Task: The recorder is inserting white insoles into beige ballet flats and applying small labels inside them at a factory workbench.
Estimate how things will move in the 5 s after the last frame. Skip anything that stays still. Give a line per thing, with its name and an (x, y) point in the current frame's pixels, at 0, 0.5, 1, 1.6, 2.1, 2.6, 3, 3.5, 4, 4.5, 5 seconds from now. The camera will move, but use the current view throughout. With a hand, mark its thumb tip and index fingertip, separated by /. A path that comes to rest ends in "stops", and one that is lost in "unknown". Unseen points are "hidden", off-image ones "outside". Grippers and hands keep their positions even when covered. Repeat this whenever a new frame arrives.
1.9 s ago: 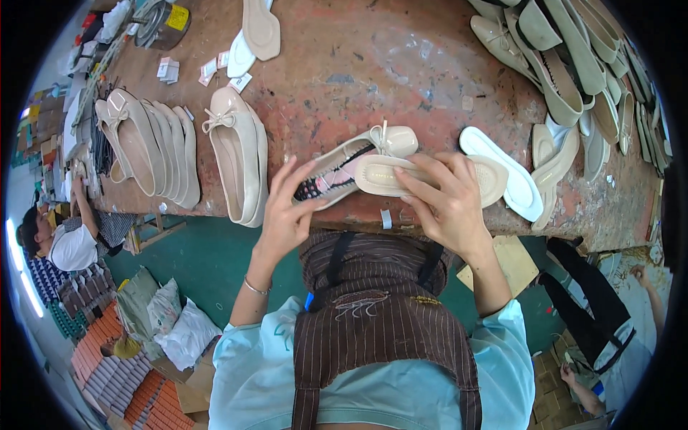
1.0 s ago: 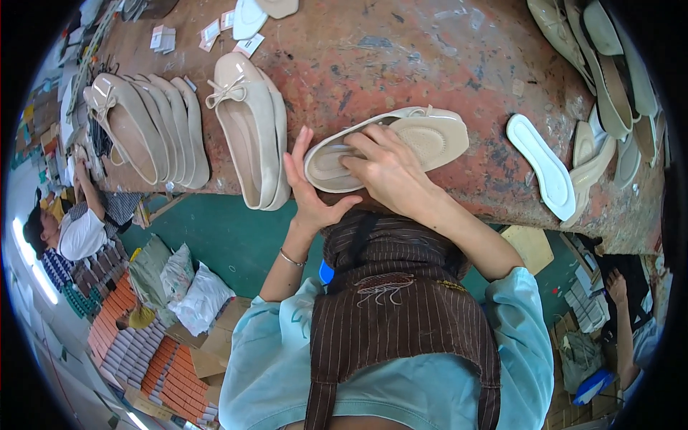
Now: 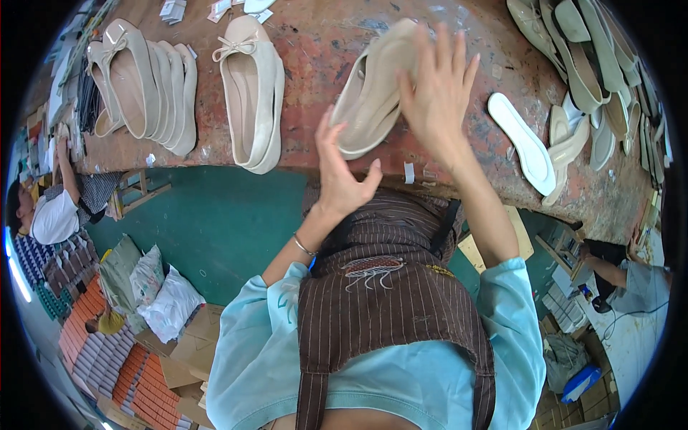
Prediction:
beige ballet flat with bow: (368, 95) (384, 89) (386, 86) (390, 84) (376, 85) (223, 71) (224, 80) (230, 84) stops
beige ballet flat with bow: hidden hidden hidden hidden hidden hidden (589, 76) (451, 69) (416, 112) (375, 113) (372, 113)
beige and white insole: (378, 86) (377, 107) (384, 97) (389, 100) (373, 99) (222, 88) (219, 93) stops
beige and white insole: (523, 143) (523, 143) (523, 143) (523, 143) (523, 143) (520, 135) (569, 81) (447, 154) (533, 141) (396, 127) (390, 123)
left hand: (370, 155)/(342, 119) (404, 151)/(347, 108) (407, 151)/(354, 108) (408, 148)/(356, 105) (379, 134)/(345, 113) (246, 130)/(237, 130) (234, 141)/(225, 142) (306, 141)/(269, 116) (363, 157)/(361, 150) (356, 164)/(295, 105) (356, 167)/(303, 102)
right hand: (408, 79)/(405, 53) (387, 112)/(380, 84) (378, 92)/(383, 56) (372, 79)/(384, 50) (388, 90)/(372, 67) (522, 146)/(532, 129) (566, 99)/(572, 94) (444, 148)/(445, 114) (526, 155)/(514, 135) (360, 150)/(347, 134) (346, 155)/(330, 134)

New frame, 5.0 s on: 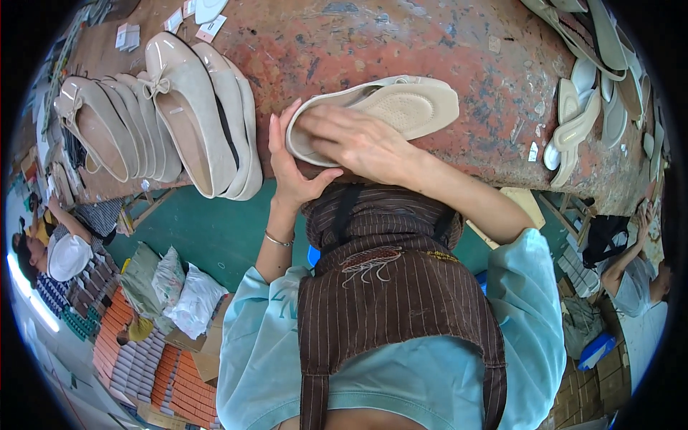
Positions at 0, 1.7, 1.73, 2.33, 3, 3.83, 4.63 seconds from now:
beige ballet flat with bow: (190, 115) (190, 115) (190, 115) (190, 115) (190, 115) (190, 115) (167, 135)
beige ballet flat with bow: (349, 118) (377, 101) (378, 100) (381, 100) (384, 91) (176, 110) (148, 138)
beige ballet flat with bow: (226, 118) (226, 118) (226, 118) (226, 118) (226, 118) (226, 118) (188, 132)
beige ballet flat with bow: (247, 127) (247, 127) (247, 127) (247, 127) (247, 127) (247, 127) (204, 134)
beige and white insole: (376, 116) (373, 123) (373, 124) (381, 118) (384, 110) (174, 128) (143, 154)
beige and white insole: (578, 123) (578, 123) (578, 123) (578, 123) (578, 123) (578, 114) (616, 131)
left hand: (344, 172)/(274, 112) (353, 91)/(348, 78) (354, 91)/(347, 76) (410, 166)/(348, 123) (403, 161)/(353, 120) (221, 173)/(212, 180) (201, 169)/(155, 191)
right hand: (334, 156)/(313, 137) (385, 114)/(369, 80) (387, 122)/(367, 88) (359, 99)/(364, 62) (360, 82)/(368, 49) (567, 115)/(578, 112) (620, 145)/(621, 132)

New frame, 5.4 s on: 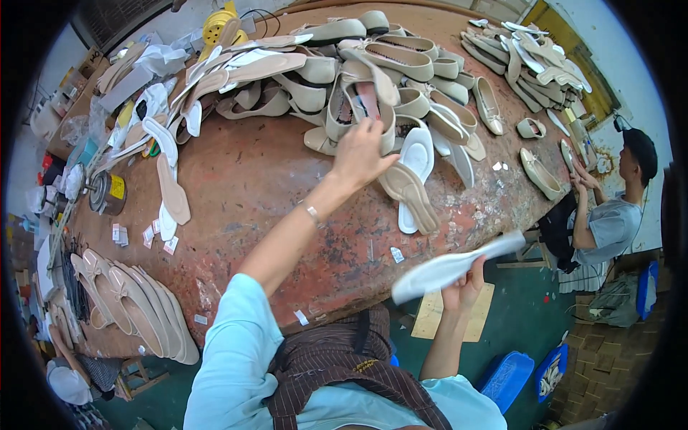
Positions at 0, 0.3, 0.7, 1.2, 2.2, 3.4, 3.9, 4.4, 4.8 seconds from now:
beige ballet flat with bow: (371, 105) (292, 234) (255, 296) (254, 295) (257, 273) (274, 262) (269, 264) (212, 289) (190, 293)
beige and white insole: (457, 267) (411, 245) (294, 271) (265, 292) (255, 271) (269, 271) (271, 274) (213, 299) (190, 302)
beige and white insole: (410, 197) (410, 197) (410, 197) (410, 197) (410, 197) (410, 197) (410, 197) (405, 183) (323, 219)
beige and white insole: (415, 167) (415, 167) (415, 167) (415, 167) (415, 167) (415, 167) (415, 167) (415, 167) (347, 198)
left hand: (392, 152)/(383, 128) (281, 294)/(272, 282) (249, 321)/(224, 298) (264, 326)/(205, 301) (278, 315)/(244, 296) (308, 297)/(249, 287) (306, 299)/(250, 286) (235, 323)/(210, 323) (307, 278)/(293, 245)
right hand: (477, 262)/(468, 250) (436, 229)/(415, 206) (293, 287)/(277, 266) (252, 316)/(241, 306) (264, 239)/(265, 219) (273, 287)/(265, 258) (256, 264)/(251, 239) (392, 196)/(397, 180) (343, 235)/(351, 224)

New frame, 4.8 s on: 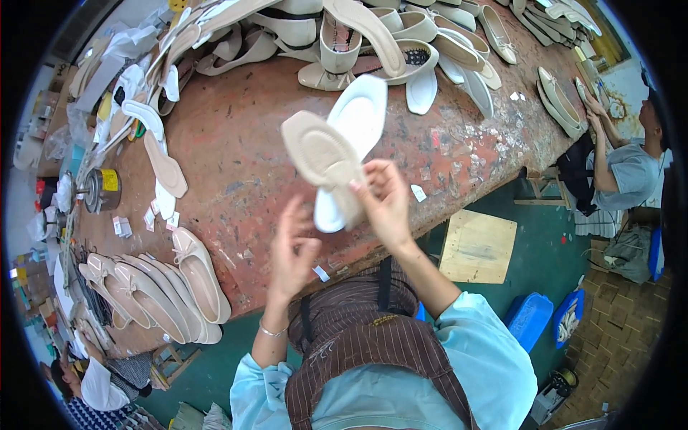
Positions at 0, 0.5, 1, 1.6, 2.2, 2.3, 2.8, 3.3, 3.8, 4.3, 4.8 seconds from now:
beige ballet flat with bow: (340, 41) (340, 41) (321, 122) (304, 245) (266, 217) (266, 217) (266, 217) (274, 252) (268, 261) (275, 259) (278, 253)
beige and white insole: (328, 167) (510, 138) (440, 208) (383, 222) (386, 219) (393, 216) (473, 185) (322, 225) (284, 253) (286, 251) (286, 247)
beige and white insole: (353, 140) (285, 126) stops
beige and white insole: (371, 32) (371, 32) (359, 95) (361, 281) (355, 283) (369, 276) (301, 201) stops
left hand: (319, 236)/(299, 201) (270, 136)/(251, 102) (326, 131)/(320, 120) (240, 239)/(281, 251) (363, 293)/(355, 274) (369, 291)/(365, 268) (323, 221)/(304, 203) (259, 284)/(253, 277) (278, 293)/(211, 278) (266, 294)/(217, 269) (249, 277)/(242, 271)
right hand: (353, 182)/(361, 168) (526, 174)/(513, 138) (460, 176)/(440, 157) (389, 188)/(367, 186) (394, 183)/(368, 181) (404, 180)/(376, 178) (493, 169)/(472, 146) (315, 244)/(298, 236) (267, 284)/(257, 278) (267, 284)/(251, 275) (285, 271)/(270, 267)

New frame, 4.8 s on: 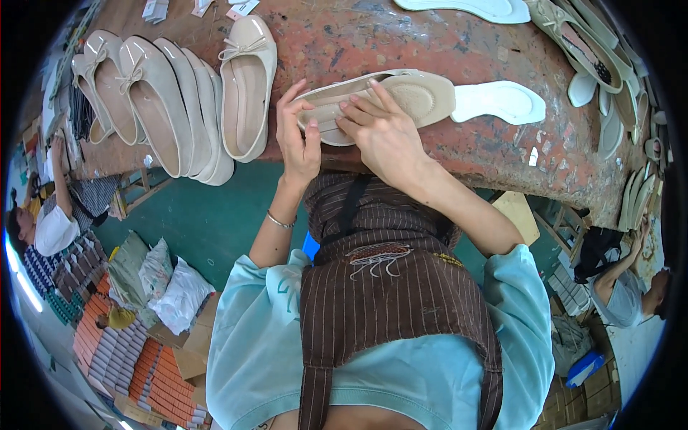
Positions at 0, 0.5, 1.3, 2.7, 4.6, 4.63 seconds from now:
beige ballet flat with bow: (355, 107) (397, 85) (401, 85) (231, 84) stops
beige ballet flat with bow: (577, 45) (577, 45) (577, 45) (566, 31) (533, 70) (533, 70)
beige and white insole: (378, 107) (392, 113) (397, 98) (227, 100) (231, 96) (231, 96)
beige and white insole: (497, 102) (497, 102) (497, 102) (590, 67) (470, 115) (467, 117)
left hand: (318, 118)/(312, 105) (402, 156)/(361, 109) (415, 149)/(360, 101) (247, 151)/(230, 136) (329, 143)/(327, 125) (326, 140)/(324, 119)
right hand: (363, 133)/(344, 119) (400, 132)/(393, 109) (382, 89)/(385, 62) (594, 88)/(593, 87) (454, 133)/(451, 103) (441, 132)/(435, 104)

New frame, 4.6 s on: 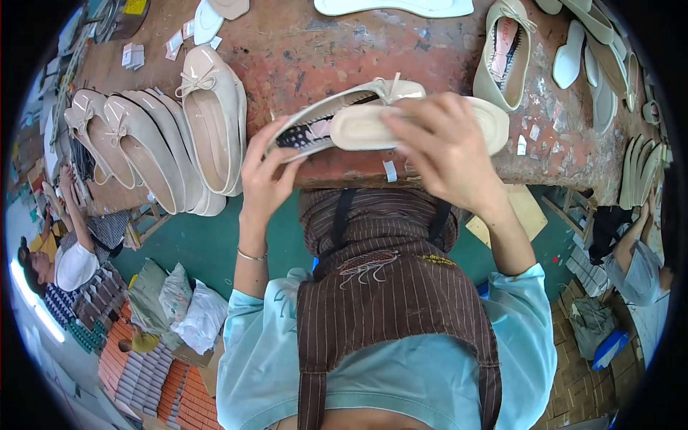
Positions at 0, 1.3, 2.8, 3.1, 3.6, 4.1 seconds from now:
beige ballet flat with bow: (339, 118) (336, 123) (374, 100) (369, 92) (275, 92) (206, 115)
beige and white insole: (393, 5) (393, 5) (393, 5) (393, 5) outside outside
beige and white insole: (419, 126) (354, 124) (373, 116) (371, 108) (272, 110) (206, 130)
left hand: (307, 162)/(300, 143) (291, 144)/(286, 127) (398, 162)/(334, 126) (399, 155)/(333, 116) (296, 162)/(251, 156) (241, 174)/(232, 182)
right hand: (408, 141)/(397, 113) (336, 154)/(319, 135) (354, 109)/(370, 64) (356, 85)/(361, 46) (388, 46)/(358, 15) outside

